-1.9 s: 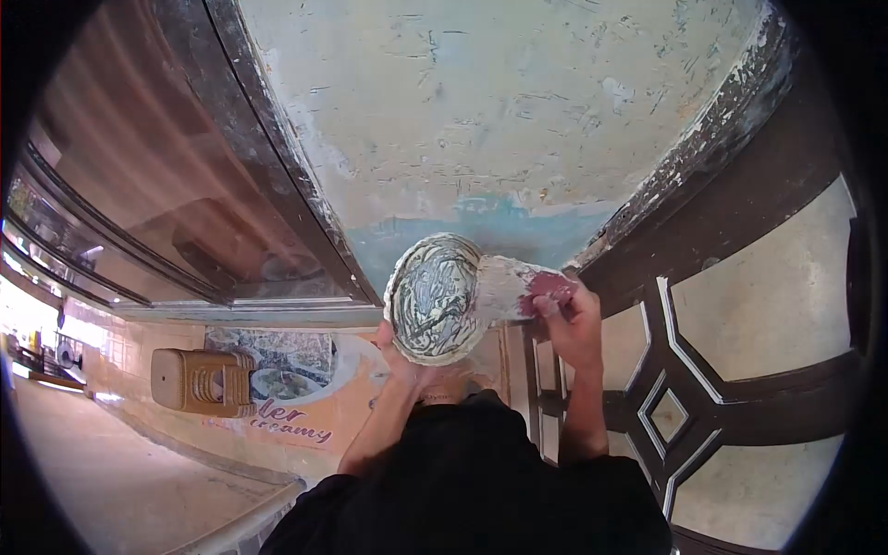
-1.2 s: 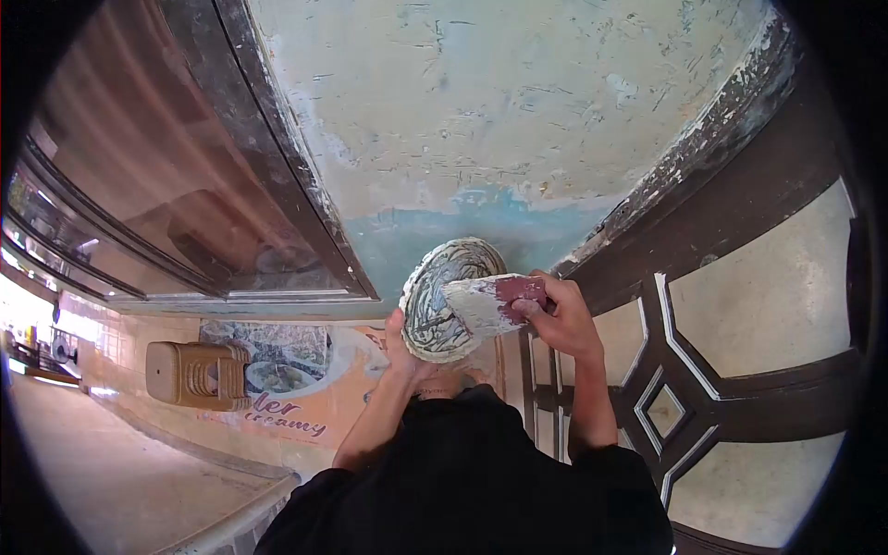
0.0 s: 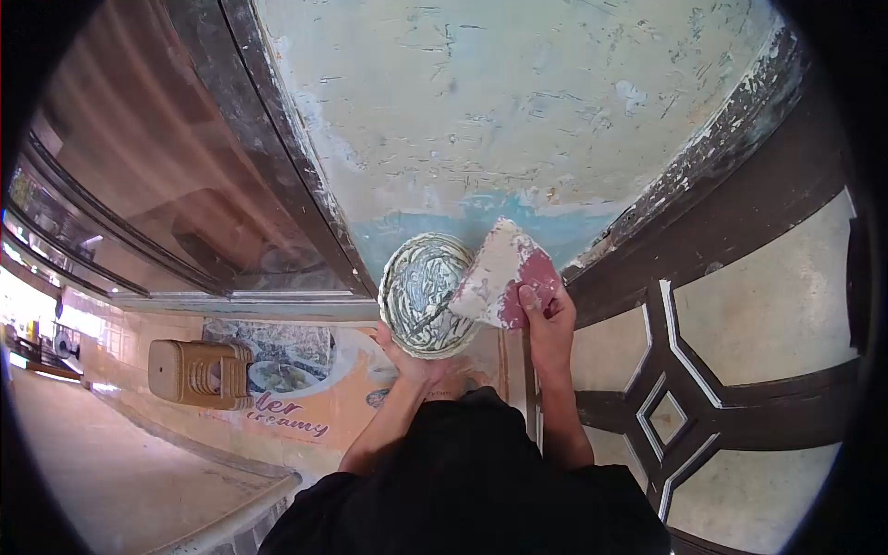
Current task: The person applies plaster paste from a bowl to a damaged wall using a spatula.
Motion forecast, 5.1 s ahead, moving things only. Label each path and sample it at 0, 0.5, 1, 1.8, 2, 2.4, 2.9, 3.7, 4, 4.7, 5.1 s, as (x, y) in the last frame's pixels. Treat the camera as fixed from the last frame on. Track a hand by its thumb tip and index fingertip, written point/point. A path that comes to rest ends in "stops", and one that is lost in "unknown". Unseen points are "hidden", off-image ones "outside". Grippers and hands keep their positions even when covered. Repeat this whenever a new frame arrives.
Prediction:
round bowl of plaster paste: (430, 296) (433, 293) (432, 296) (429, 294) (427, 296) (425, 295) (420, 286) (399, 280) stops
red plaster-coated spatula: (508, 280) (511, 282) (497, 288) (466, 312) (479, 306) (540, 257) (512, 296) (505, 251) (497, 221) (499, 242) (506, 231)
left hand: (370, 321)/(415, 274) (372, 322)/(419, 273) (382, 331)/(422, 279) (384, 329)/(427, 285) (378, 326)/(419, 284) (373, 321)/(406, 278) (366, 310)/(404, 267) (346, 300)/(382, 258) unknown
right hand: (521, 290)/(523, 273) (526, 294)/(531, 277) (508, 305)/(514, 286) (488, 315)/(483, 302) (503, 311)/(495, 299) (556, 282)/(551, 269) (511, 310)/(505, 310) (510, 257)/(529, 258) (504, 225)/(510, 217) (504, 246)/(511, 235) (509, 237)/(508, 230)

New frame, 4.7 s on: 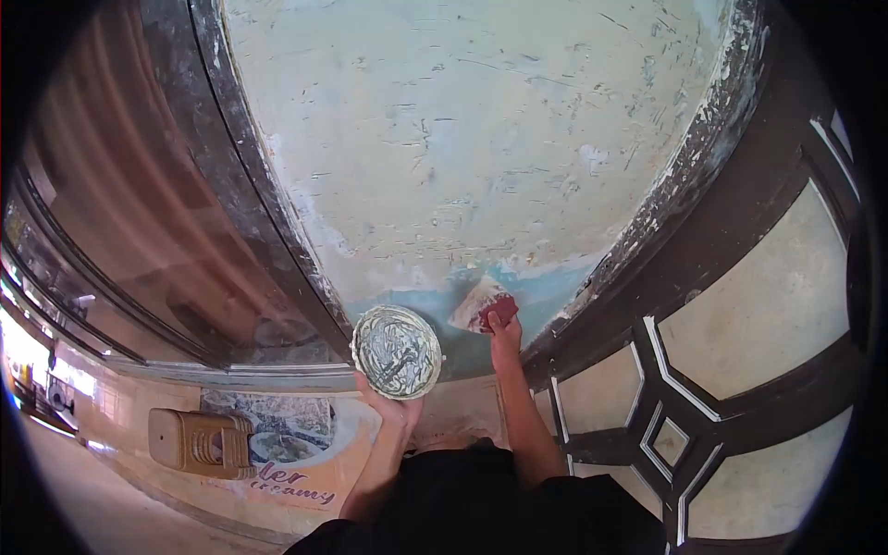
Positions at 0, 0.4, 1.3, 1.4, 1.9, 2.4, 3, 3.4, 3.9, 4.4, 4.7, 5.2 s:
round bowl of plaster paste: (397, 352) (392, 353) (397, 357) (397, 358) (396, 368) (399, 362) (402, 354) (423, 348) (426, 342) (426, 348) (427, 349) (433, 354)
red plaster-coated spatula: (486, 308) (491, 297) (489, 281) (488, 284) (485, 280) (484, 279) (484, 343) (482, 367) (512, 363) (502, 395) (536, 343) (526, 313)
right hand: (491, 312)/(497, 300) (495, 303)/(493, 296) (489, 289)/(488, 289) (485, 287)/(485, 289) (483, 286)/(484, 288) (482, 283)/(483, 285) (504, 343)/(491, 335) (498, 359)/(487, 354) (525, 351)/(509, 346) (515, 375)/(505, 374) (549, 349)/(542, 339) (537, 327)/(535, 319)

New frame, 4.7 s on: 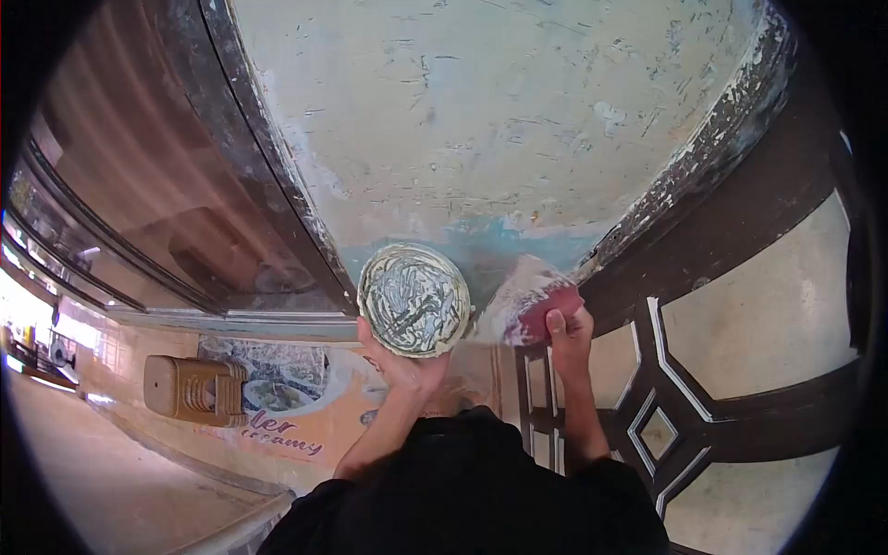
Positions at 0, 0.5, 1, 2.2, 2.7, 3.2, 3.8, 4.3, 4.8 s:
round bowl of plaster paste: (413, 300) (419, 305) (422, 304) (436, 314) (443, 326) (436, 317) (427, 307) (442, 292) (443, 282)
red plaster-coated spatula: (530, 305) (521, 271) (486, 286) (530, 277) (507, 298) (525, 277) (555, 272) (611, 263) (627, 221)
left hand: (354, 318)/(396, 275) (354, 330)/(401, 282) (365, 321)/(407, 284) (370, 316)/(421, 291) (389, 320)/(433, 302) (381, 318)/(429, 297) (377, 303)/(420, 283) (386, 287)/(434, 268) (383, 279)/(433, 256)
right hand: (543, 313)/(537, 302) (532, 288)/(531, 279) (497, 304)/(500, 294) (552, 286)/(553, 273) (533, 300)/(531, 291) (552, 290)/(539, 285) (569, 295)/(549, 299) (633, 284)/(617, 258) (624, 231)/(627, 219)

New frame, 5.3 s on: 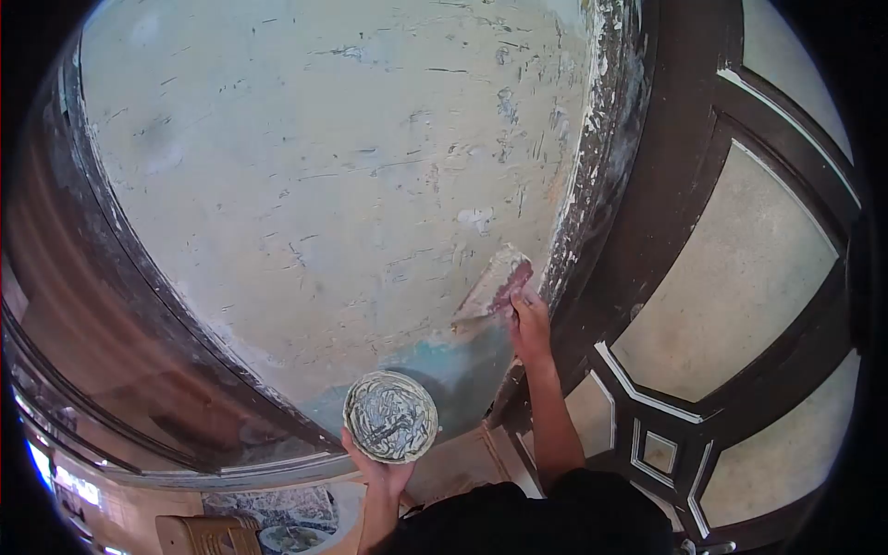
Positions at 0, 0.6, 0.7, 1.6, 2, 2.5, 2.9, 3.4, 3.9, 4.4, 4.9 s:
round bowl of plaster paste: (390, 416) (384, 421) (386, 421) (384, 423) (384, 424) (385, 426) (374, 429) (351, 427) (352, 435) (355, 449) (341, 473)
red plaster-coated spatula: (498, 284) (495, 276) (502, 269) (509, 253) (513, 256) (518, 238) (505, 258) (508, 230) (494, 237) (489, 248) (435, 182)
left hand: (337, 430)/(378, 397) (333, 434)/(373, 400) (335, 433)/(376, 401) (333, 435)/(374, 402) (332, 438)/(375, 403) (330, 441)/(373, 405) (317, 445)/(366, 401) (292, 449)/(346, 394) (293, 459)/(347, 400) (295, 477)/(350, 415) (285, 495)/(334, 435)
right hand: (515, 291)/(510, 293) (518, 279)/(512, 280) (524, 283)/(516, 284) (516, 268)/(513, 271) (518, 268)/(513, 272) (519, 259)/(516, 262) (510, 269)/(505, 272) (508, 257)/(504, 258) (500, 257)/(496, 262) (493, 269)/(490, 270) (456, 202)/(455, 205)

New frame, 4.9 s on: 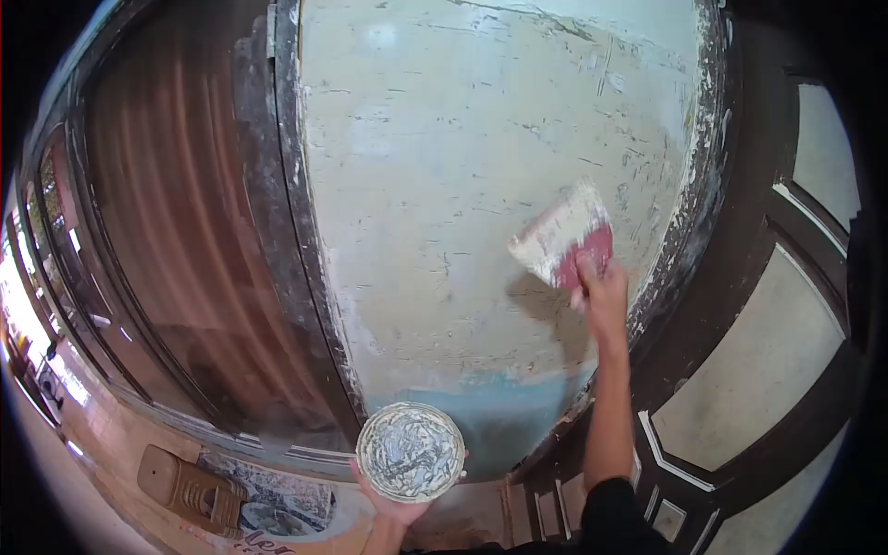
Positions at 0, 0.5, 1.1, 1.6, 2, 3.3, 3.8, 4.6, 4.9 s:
round bowl of plaster paste: (411, 452) (401, 450) (402, 452) (403, 454) (399, 446) hidden (447, 444) (428, 423) (430, 430)
red plaster-coated spatula: (566, 240) (437, 150) (447, 148) (461, 147) (563, 273) (496, 397) (495, 384) (501, 405) (504, 407)
right hand: (578, 258)/(574, 260) (456, 149)/(470, 154) (473, 149)/(476, 148) (497, 149)/(498, 148) (581, 287)/(577, 278) (512, 413)/(512, 408) (514, 394)/(510, 383) (525, 413)/(516, 408) (526, 416)/(522, 408)

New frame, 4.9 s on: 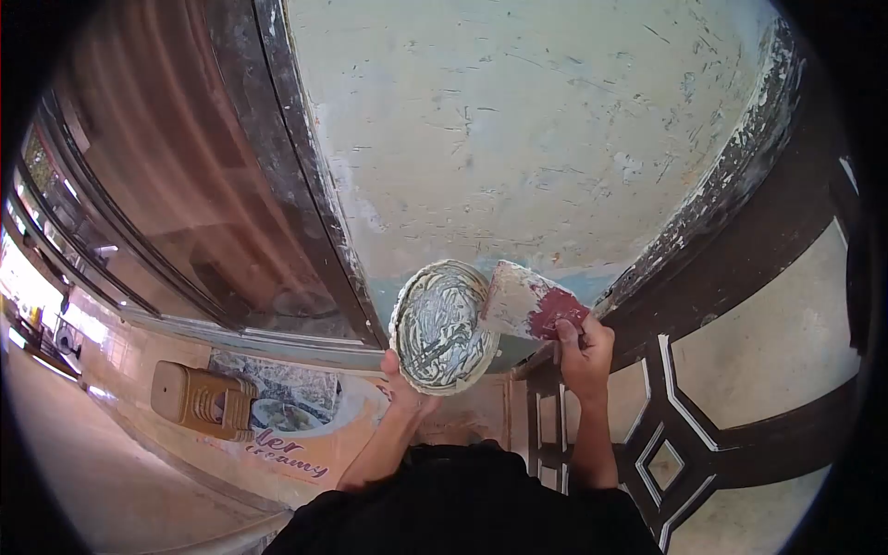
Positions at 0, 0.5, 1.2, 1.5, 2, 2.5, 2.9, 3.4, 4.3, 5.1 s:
round bowl of plaster paste: (444, 326) (444, 334) (444, 330) (441, 327) (433, 324) (436, 324) (440, 324) (443, 322) (440, 329) (405, 335)
red plaster-coated spatula: (533, 305) (516, 317) (484, 338) (483, 335) (486, 328) (506, 311) (506, 309) (528, 311) (555, 304) (567, 138)
left hand: (378, 351)/(428, 307) (384, 345)/(434, 313) (386, 333)/(437, 311) (380, 329)/(436, 308) (383, 327)/(428, 304) (376, 329)/(424, 304) (378, 325)/(428, 301) (377, 324)/(431, 301) (378, 324)/(442, 303) (343, 332)/(410, 305)
right hand: (558, 321)/(553, 309) (544, 319)/(541, 307) (512, 338)/(500, 322) (510, 331)/(497, 323) (513, 332)/(500, 329) (526, 332)/(521, 326) (526, 333)/(526, 329) (546, 332)/(542, 327) (561, 326)/(543, 319) (590, 154)/(602, 129)

